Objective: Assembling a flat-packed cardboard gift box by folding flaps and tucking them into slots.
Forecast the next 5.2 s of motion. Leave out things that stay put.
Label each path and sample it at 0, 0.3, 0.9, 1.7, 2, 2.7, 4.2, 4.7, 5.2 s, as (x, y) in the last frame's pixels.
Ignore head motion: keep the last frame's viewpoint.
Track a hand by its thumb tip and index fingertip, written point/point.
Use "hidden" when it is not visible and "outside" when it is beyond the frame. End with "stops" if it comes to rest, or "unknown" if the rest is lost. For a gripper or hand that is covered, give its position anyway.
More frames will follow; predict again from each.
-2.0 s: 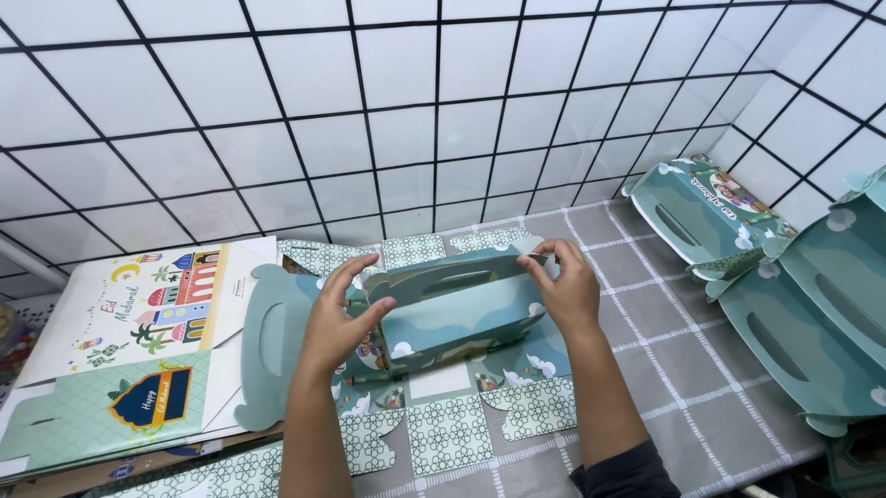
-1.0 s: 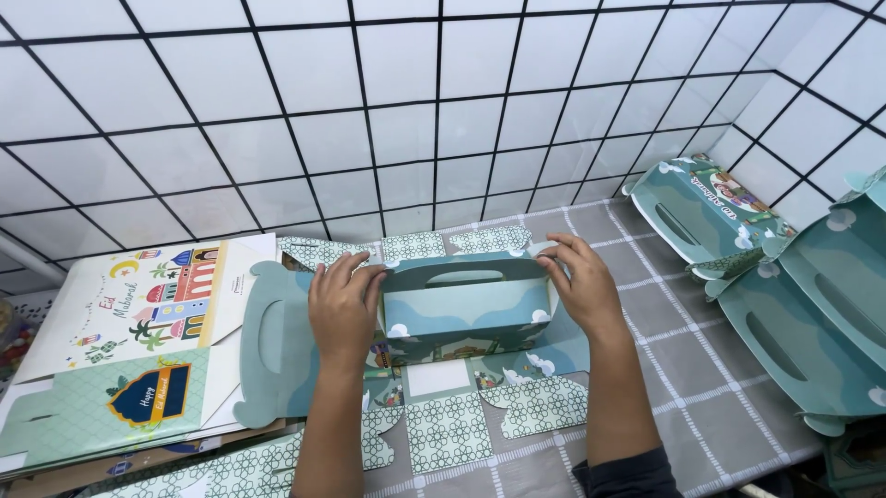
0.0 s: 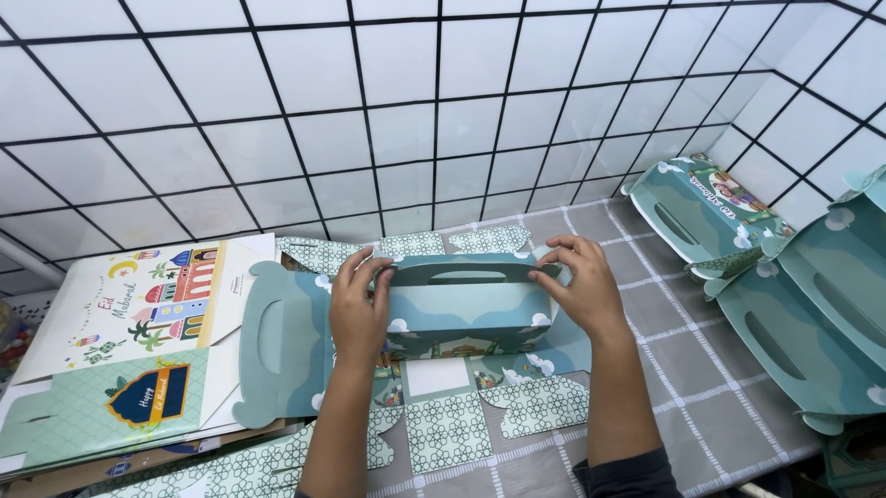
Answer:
teal Eid Mubarak gable gift box: (467, 304) (481, 277) (472, 266) (478, 267) (503, 304) (513, 316) stops
left hand: (391, 274)/(388, 263) (408, 279)/(385, 242) (461, 321)/(468, 289) (438, 301)/(419, 287) (432, 313)/(426, 293) (435, 315)/(433, 284) (430, 299)/(430, 291) stops
right hand: (535, 275)/(541, 267) (548, 264)/(557, 261) (535, 257)/(522, 258) (489, 290)/(458, 270) (454, 302)/(449, 286) (440, 303)/(442, 296) (454, 299)/(453, 290) stops

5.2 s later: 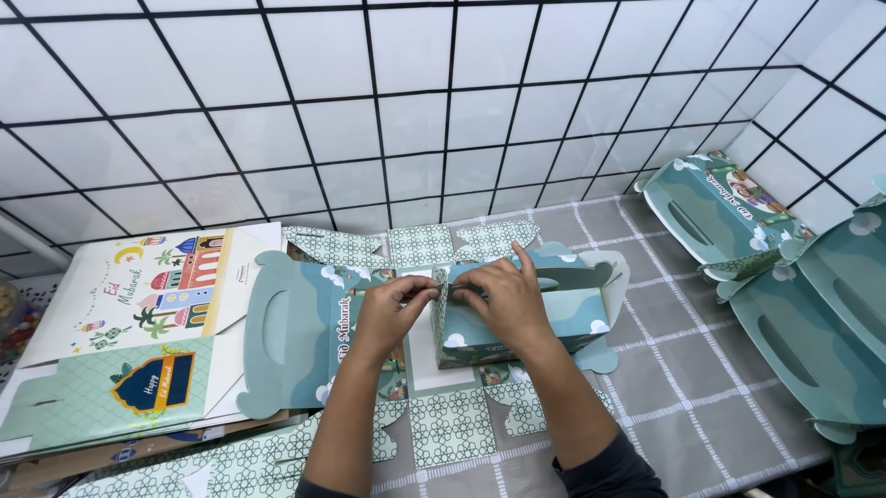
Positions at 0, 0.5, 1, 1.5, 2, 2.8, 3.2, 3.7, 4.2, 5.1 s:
teal Eid Mubarak gable gift box: (526, 308) (527, 309) (526, 310) (523, 310) (519, 310) (518, 311) (517, 310) (513, 307) (481, 275) (475, 284)
left hand: (435, 292)/(436, 284) (438, 295)/(439, 288) (438, 298)/(436, 295) (438, 288)/(438, 284) (443, 285)/(441, 282) (442, 290)/(442, 283) (442, 288)/(441, 286) (447, 297)/(432, 278) (459, 304)/(439, 293) (425, 314)/(366, 230)
right hand: (460, 294)/(456, 283) (448, 284)/(449, 280) (440, 304)/(441, 271) (443, 301)/(448, 266) (439, 302)/(442, 267) (440, 304)/(440, 269) (435, 310)/(438, 272) (431, 312)/(432, 264) (497, 246)/(501, 226) (494, 248)/(474, 246)

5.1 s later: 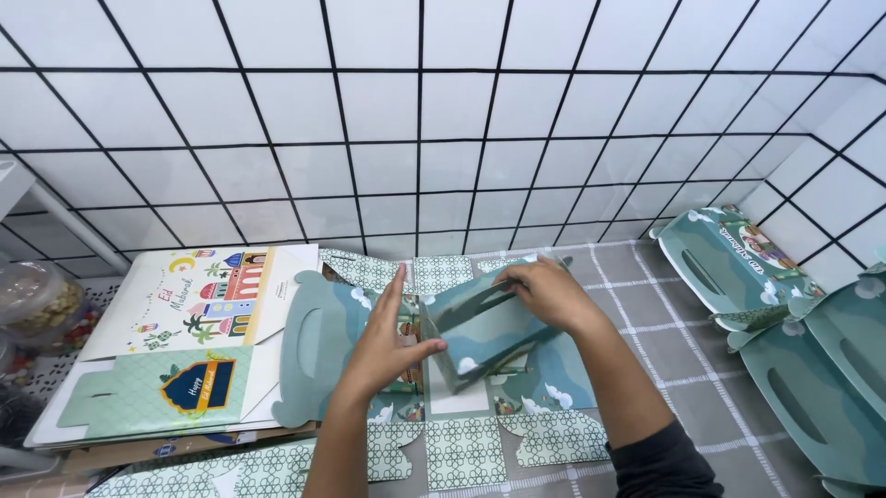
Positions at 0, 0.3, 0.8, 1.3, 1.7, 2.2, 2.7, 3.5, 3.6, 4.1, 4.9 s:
teal Eid Mubarak gable gift box: (496, 321) (487, 313) (504, 298) (499, 294) (501, 290) (500, 293) (499, 291) (500, 282) (500, 282) (505, 286) (506, 287)
left hand: (452, 347)/(402, 265) (459, 346)/(434, 278) (467, 327)/(439, 283) (464, 328)/(455, 317) (459, 319)/(457, 309) (463, 332)/(453, 318) (462, 335)/(456, 327) (462, 324)/(458, 323) (461, 322)/(456, 322) (456, 317)/(452, 319) (454, 316)/(449, 316)
right hand: (516, 289)/(496, 285) (495, 285)/(483, 274) (461, 292)/(450, 281) (463, 298)/(461, 299) (485, 337)/(478, 318) (477, 338)/(472, 320) (466, 321)/(461, 311) (475, 314)/(467, 302) (476, 313)/(467, 300) (477, 312)/(466, 304) (479, 314)/(465, 310)

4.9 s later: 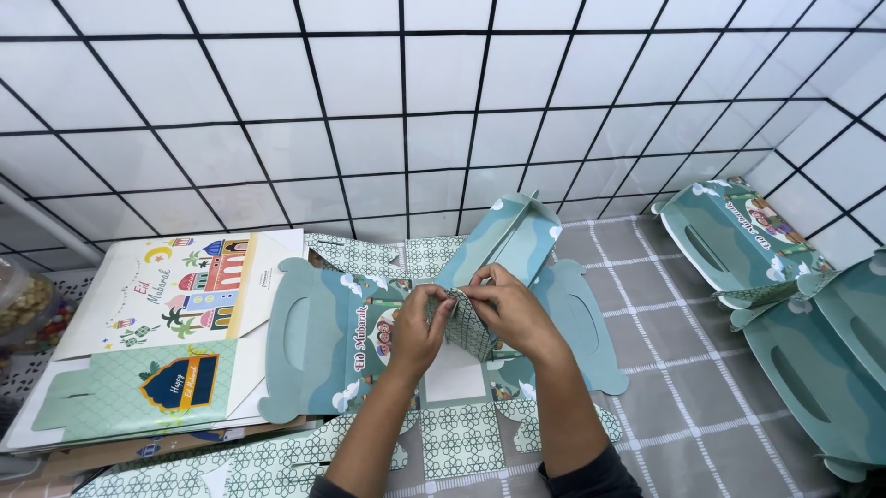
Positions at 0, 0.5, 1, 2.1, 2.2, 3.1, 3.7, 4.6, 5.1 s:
teal Eid Mubarak gable gift box: (503, 268) (507, 274) (510, 274) (515, 281) (514, 281) (474, 305) (475, 306) (479, 313) (509, 332)
left hand: (448, 299)/(443, 299) (460, 303)/(458, 298) (456, 303)/(459, 300) (457, 305)/(454, 297) (456, 300)/(454, 296) (396, 276)/(399, 278) (393, 273)/(400, 277) (422, 293)/(420, 269) (423, 289)/(424, 269)
right hand: (474, 298)/(459, 293) (475, 304)/(457, 298) (468, 295)/(456, 279) (465, 305)/(456, 275) (465, 312)/(455, 279) (548, 248)/(533, 240) (550, 274)/(540, 253) (514, 267)/(509, 261) (513, 281)/(512, 302)

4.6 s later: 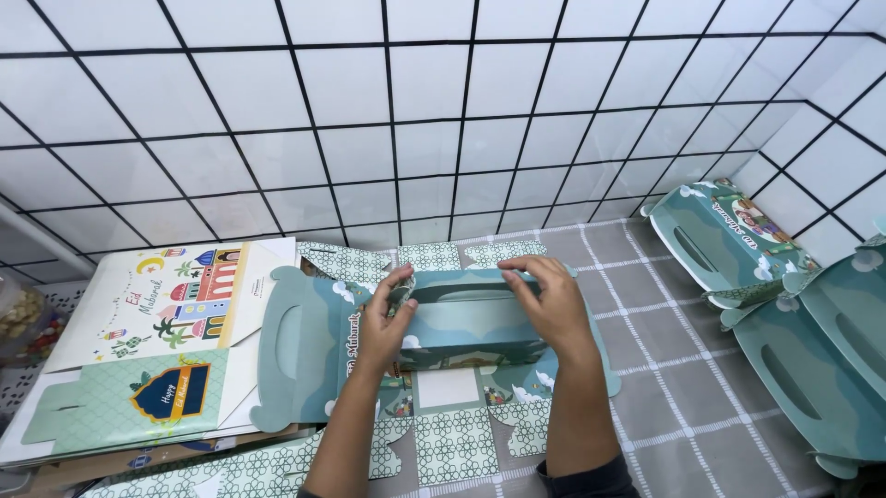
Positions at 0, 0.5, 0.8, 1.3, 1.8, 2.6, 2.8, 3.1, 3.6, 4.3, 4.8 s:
teal Eid Mubarak gable gift box: (468, 318) (497, 337) (546, 306) (735, 184) (764, 195) (780, 198) stops
left hand: (414, 300)/(412, 276) (415, 296)/(417, 276) (446, 319)/(428, 303) stops
right hand: (504, 272)/(499, 266) (503, 286)/(503, 307) (562, 267)/(556, 277) (664, 192)/(681, 187) (692, 199)/(710, 194) (621, 267)/(664, 253) (623, 264)/(666, 249) (625, 249)/(661, 227) (669, 223)/(700, 203) (673, 256)/(686, 260) (674, 258)/(679, 250)

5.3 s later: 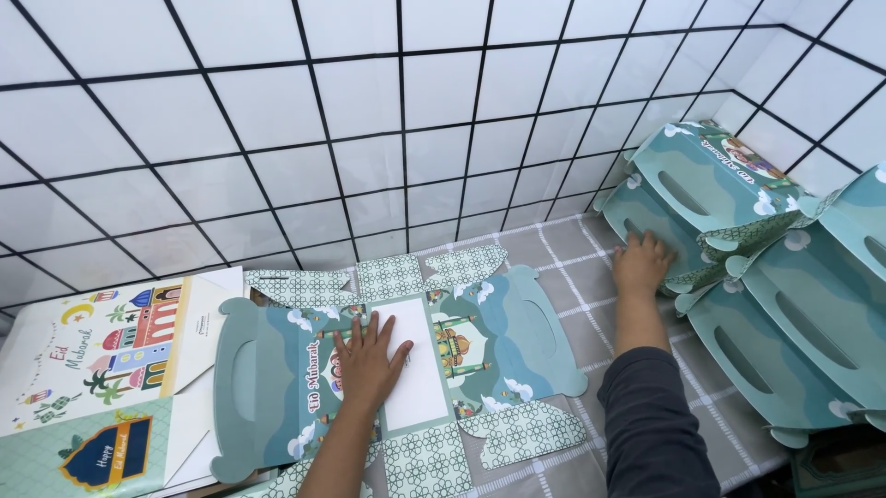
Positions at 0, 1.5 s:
right hand: (617, 247)/(630, 233) (613, 237)/(631, 205)

